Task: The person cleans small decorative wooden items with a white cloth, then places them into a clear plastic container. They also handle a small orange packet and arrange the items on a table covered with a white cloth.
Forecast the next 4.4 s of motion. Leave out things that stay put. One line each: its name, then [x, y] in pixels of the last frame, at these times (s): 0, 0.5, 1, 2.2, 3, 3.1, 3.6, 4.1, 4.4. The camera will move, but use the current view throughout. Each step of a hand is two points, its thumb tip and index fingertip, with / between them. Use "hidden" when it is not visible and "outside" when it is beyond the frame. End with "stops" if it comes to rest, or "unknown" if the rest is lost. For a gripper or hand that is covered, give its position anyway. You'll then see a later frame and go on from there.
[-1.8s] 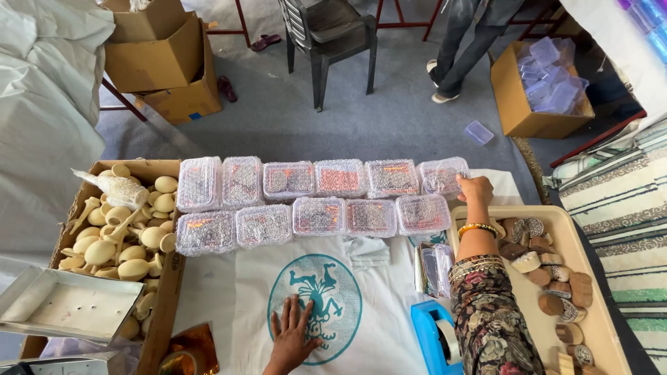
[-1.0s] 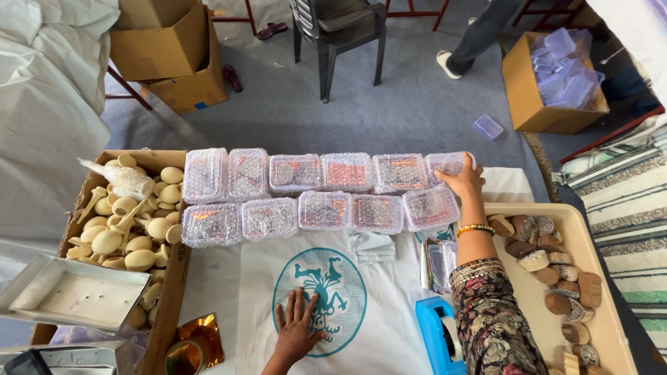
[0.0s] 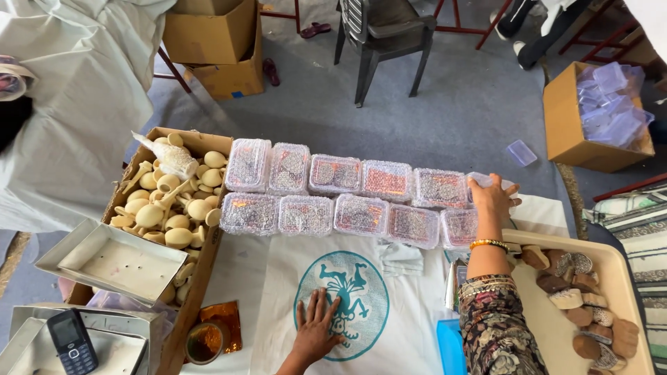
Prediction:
left hand: [347, 340]/[337, 297] [346, 341]/[336, 297] [345, 339]/[337, 296] [306, 240]/[285, 229] [287, 235]/[267, 228] [289, 238]/[269, 229] [371, 250]/[389, 215] [394, 262]/[414, 258] [403, 250]/[419, 239]
right hand: [468, 180]/[493, 174] [466, 187]/[489, 173] [417, 237]/[427, 215] [362, 343]/[370, 309] stops

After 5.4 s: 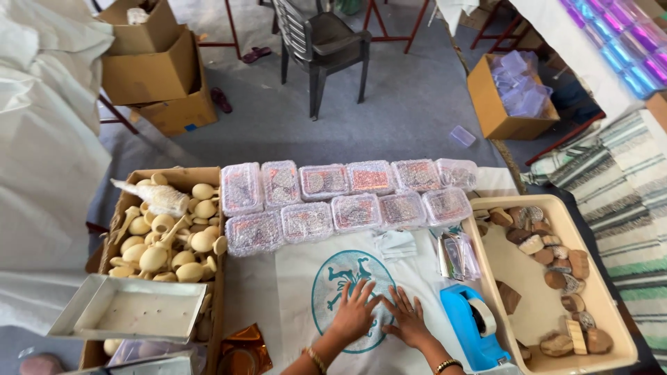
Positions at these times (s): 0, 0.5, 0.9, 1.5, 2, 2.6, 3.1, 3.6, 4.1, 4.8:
square carved wooden block: [508, 297] [508, 297] [508, 297] [508, 297] [515, 284] [387, 334] [353, 333] [347, 324] [342, 304] [341, 283]
round carved wooden block: [523, 351] [523, 351] [523, 351] [523, 351] [523, 351] [523, 351] [516, 336] [544, 314] [414, 312] [362, 286]
left hand: [373, 319]/[382, 295] [318, 361]/[315, 331] [307, 373]/[303, 341] outside/[285, 367] [366, 363]/[354, 336] [381, 328]/[374, 321] [347, 333]/[344, 333] [341, 325]/[337, 324] [338, 304]/[330, 298] [343, 302]/[326, 272]
right hand: [380, 331]/[381, 297] [370, 341]/[369, 310] outside [543, 297]/[549, 283] [506, 294]/[521, 280] [510, 306]/[511, 294] [516, 346]/[510, 327] [547, 318]/[554, 303] [417, 319]/[415, 300] [359, 300]/[363, 272]

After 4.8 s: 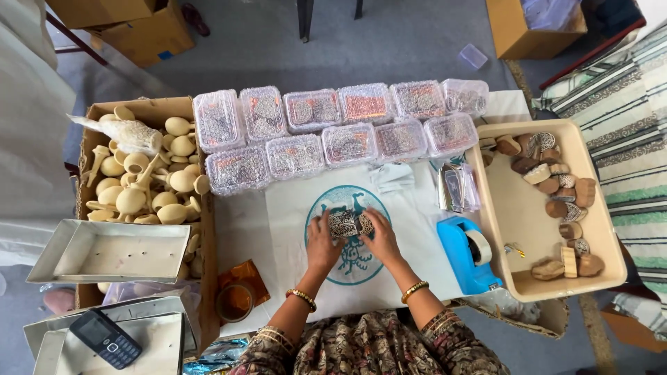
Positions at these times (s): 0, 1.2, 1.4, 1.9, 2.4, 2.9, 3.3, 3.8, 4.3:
small white cloth: [392, 178] [395, 182] [394, 184] [393, 212] [391, 229] [379, 232] [388, 237] [386, 236] [382, 232]
left hand: [345, 240]/[326, 211] [343, 287]/[326, 262] [359, 284]/[346, 262] [389, 240]/[381, 227] [381, 233]/[375, 233] [373, 233]/[382, 223] [375, 239]/[382, 225] [380, 241]/[370, 223] [382, 242]/[365, 225]
right hand: [360, 237]/[364, 210] [406, 190]/[404, 187] [397, 186]/[401, 179] [396, 220]/[392, 212] [398, 229]/[401, 212] [378, 253]/[385, 229] [383, 236]/[387, 229] [395, 238]/[401, 236] [392, 249]/[391, 243]

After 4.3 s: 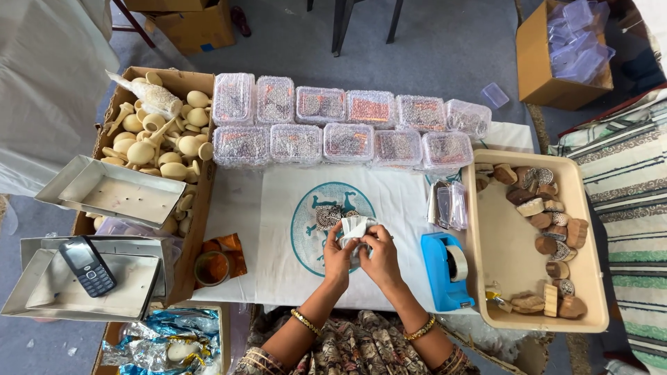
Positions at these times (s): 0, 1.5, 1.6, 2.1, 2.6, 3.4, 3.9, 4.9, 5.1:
small white cloth: [356, 229] [362, 246] [362, 246] [361, 250] [359, 248] [357, 252] [354, 259] [358, 224] [349, 220]
square carved wooden block: [327, 217] [327, 217] [327, 217] [327, 217] [327, 217] [327, 217] [327, 217] [350, 248] [345, 244]
left hand: [356, 239]/[345, 222] [357, 240]/[359, 245] [355, 238]/[360, 242] [358, 242]/[362, 240] [341, 235]/[354, 235] [349, 251]/[344, 216] [343, 256]/[340, 243] [356, 239]/[348, 233] [338, 228]/[346, 225]
right hand: [363, 247]/[362, 240] [366, 249]/[365, 232] [370, 249]/[369, 242] [370, 251]/[365, 245] [379, 239]/[379, 235] [367, 248]/[373, 246] [360, 271]/[356, 246] [365, 237]/[365, 223] [351, 239]/[349, 219]

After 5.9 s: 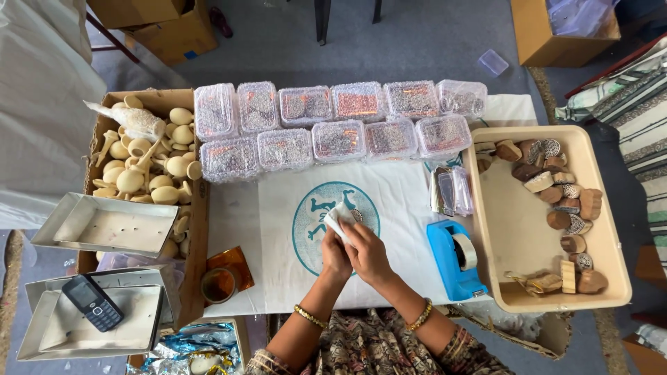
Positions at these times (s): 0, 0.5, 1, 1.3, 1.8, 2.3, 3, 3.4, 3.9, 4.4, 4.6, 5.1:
small white cloth: [339, 218] [374, 212] [384, 199] [376, 214] [380, 209] [369, 212] [376, 211] [367, 219] [366, 213] [369, 217] [356, 219] [342, 229]
square carved wooden block: [340, 239] [350, 221] [361, 224] [353, 216] [366, 226] [353, 218] [362, 234] [366, 244] [357, 236] [360, 236] [360, 244] [334, 240]
left hand: [331, 222]/[349, 217] [330, 216]/[334, 204] [368, 230]/[345, 209] [361, 221]/[337, 202] [367, 226]/[355, 202] [352, 215]/[344, 193] [366, 234]/[346, 196] [367, 252]/[360, 208] [362, 238]/[353, 216] [356, 227]/[355, 212] [353, 223]/[358, 210] [326, 223]/[331, 202]
right hand: [345, 238]/[342, 219] [373, 224]/[372, 211] [386, 212]/[382, 201] [376, 224]/[373, 210] [388, 221]/[383, 209] [376, 224]/[368, 212] [385, 216]/[378, 204] [375, 224]/[368, 212] [372, 220]/[368, 215] [378, 219]/[367, 213] [360, 225]/[353, 213] [348, 241]/[342, 222]

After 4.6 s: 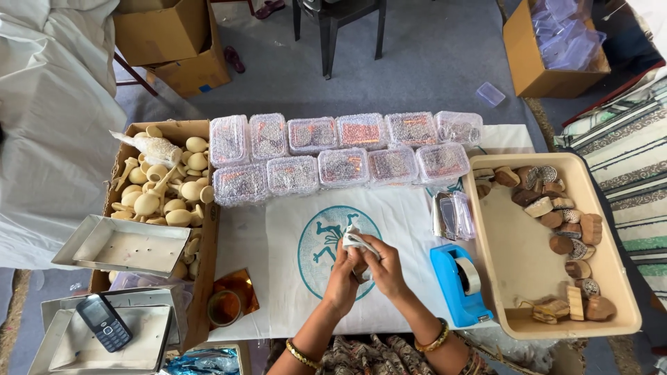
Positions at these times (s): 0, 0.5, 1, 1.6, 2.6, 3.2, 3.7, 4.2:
small white cloth: [356, 242] [342, 251] [357, 233] [375, 232] [396, 259] [394, 255] [383, 248] [391, 244]
square carved wooden block: [360, 266] [335, 263] [348, 254] [359, 254] [320, 236] [322, 241] stops
round carved wooden block: hidden [357, 242] [357, 242] [357, 242] [357, 242] [382, 265] [369, 247] [386, 268]
left hand: [353, 245]/[358, 233] [328, 246]/[332, 226] [331, 247]/[338, 226] [355, 249]/[361, 243] [333, 252]/[329, 232] [389, 272]/[383, 250] [369, 248]/[361, 238] [391, 265]/[387, 244]
right hand: [361, 248]/[354, 236] [349, 264]/[343, 245] [362, 246]/[358, 230] [378, 244]/[373, 231] [400, 259]/[398, 252] [400, 264]/[398, 254] [386, 261]/[385, 248] [399, 252]/[395, 241]

